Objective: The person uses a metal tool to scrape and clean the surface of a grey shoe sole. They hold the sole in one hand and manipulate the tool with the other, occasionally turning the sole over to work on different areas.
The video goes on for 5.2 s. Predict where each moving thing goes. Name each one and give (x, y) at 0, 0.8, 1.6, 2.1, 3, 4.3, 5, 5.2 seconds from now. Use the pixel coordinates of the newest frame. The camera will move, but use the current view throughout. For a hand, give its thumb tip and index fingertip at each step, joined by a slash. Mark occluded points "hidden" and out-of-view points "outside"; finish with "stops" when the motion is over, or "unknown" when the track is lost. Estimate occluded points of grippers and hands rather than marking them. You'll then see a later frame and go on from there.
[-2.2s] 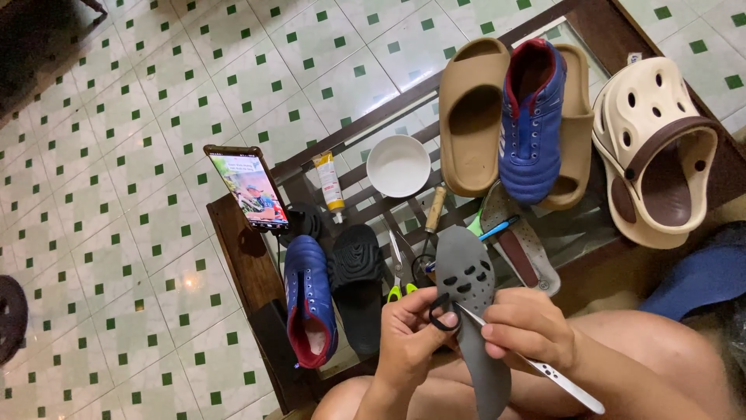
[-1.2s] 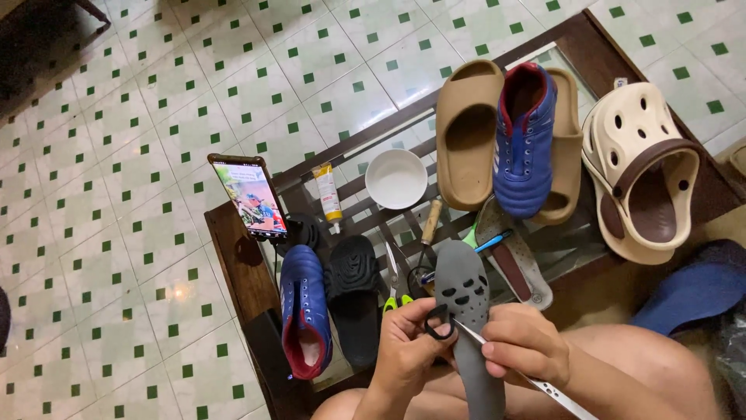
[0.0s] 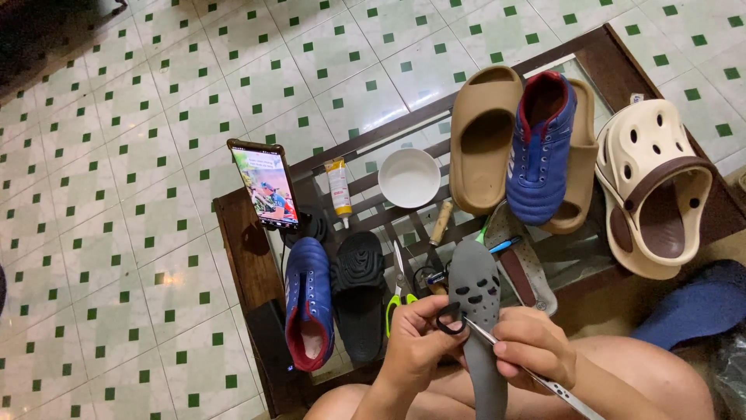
right hand: (497, 365)/(500, 349) (493, 348)/(499, 335) (495, 359)/(497, 347) (500, 358)/(502, 342) (498, 371)/(497, 352) (495, 361)/(499, 348) (501, 362)/(504, 346) (496, 365)/(501, 349)

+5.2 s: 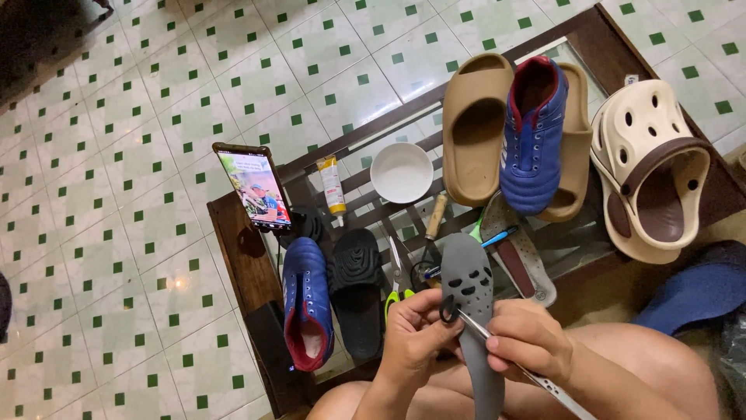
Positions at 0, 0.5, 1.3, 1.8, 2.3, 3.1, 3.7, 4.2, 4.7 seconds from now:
metal tweezers: (528, 369) (528, 367) (531, 368) (533, 361) (533, 363) (533, 362) (530, 351) (536, 358) (531, 344)
right hand: (488, 361)/(493, 344) (485, 353)/(491, 339) (489, 355)/(494, 344) (490, 349)/(495, 333) (492, 350)/(493, 338) (491, 352)/(493, 337) (478, 340)/(489, 325) (490, 350)/(494, 333) (485, 331)/(492, 320)

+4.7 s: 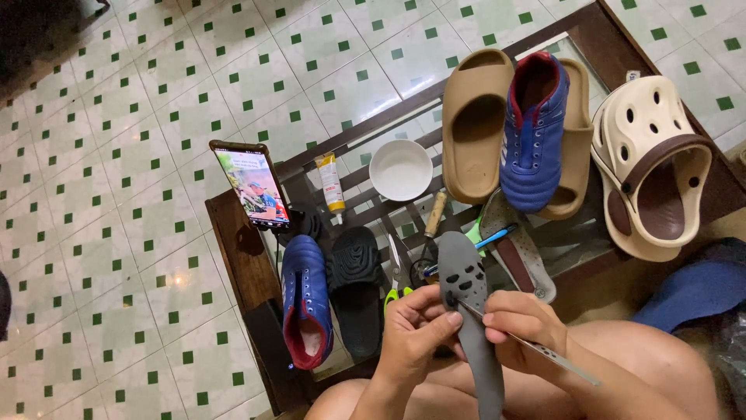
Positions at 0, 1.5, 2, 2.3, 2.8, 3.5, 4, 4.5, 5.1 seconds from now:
metal tweezers: (529, 343) (535, 337) (537, 330) (537, 331) (539, 329) (537, 322) (539, 325) stops
right hand: (484, 330)/(490, 318) (492, 327)/(495, 316) (497, 324)/(499, 311) (492, 327)/(494, 314) (496, 321)/(498, 313) (497, 320)/(497, 308) (494, 317)/(497, 311) (499, 322)/(502, 312) (500, 320)/(504, 313)

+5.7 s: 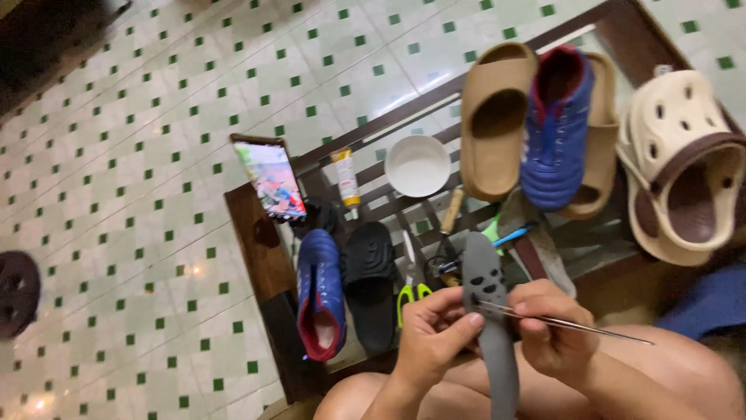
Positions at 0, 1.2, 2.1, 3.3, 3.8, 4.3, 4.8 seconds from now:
grey perforated shoe sole: (492, 323) (486, 320) (491, 322) (490, 310) (484, 305) (469, 293) (480, 283)
metal tweezers: (563, 323) (572, 327) hidden (550, 261) (550, 270) (539, 277) (564, 259)
left hand: (475, 323)/(480, 295) (459, 300)/(467, 292) (451, 302)/(462, 293) (458, 304)/(466, 295) (455, 295)/(461, 288) (434, 282)/(437, 276) (450, 312)/(453, 275)
right hand: (522, 319)/(520, 309) (524, 319)/(526, 307) (502, 305)/(494, 291) (534, 260)/(504, 269) (507, 279)/(491, 264) (500, 297)/(486, 286) (513, 273)/(499, 263)

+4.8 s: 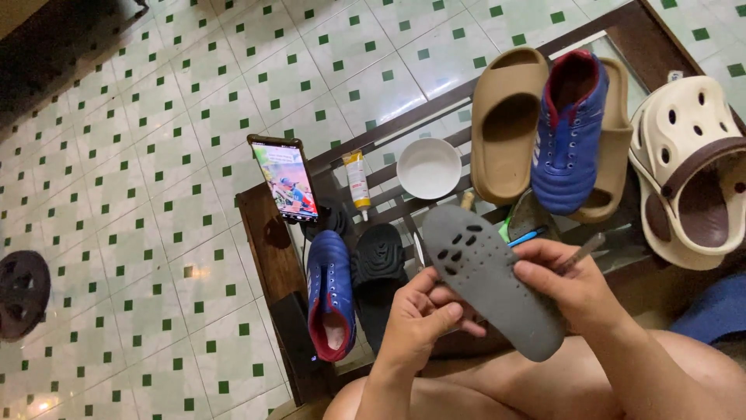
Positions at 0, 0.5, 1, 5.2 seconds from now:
grey perforated shoe sole: (491, 280) (518, 274) (499, 296) outside
metal tweezers: (576, 258) (578, 234) (582, 295) (513, 324)
left hand: (460, 308)/(463, 272) (509, 331)/(513, 292) (471, 297)/(472, 264) outside
right hand: (523, 272)/(510, 261) (538, 250)/(521, 244) (531, 303)/(517, 292) (507, 318)/(489, 319)

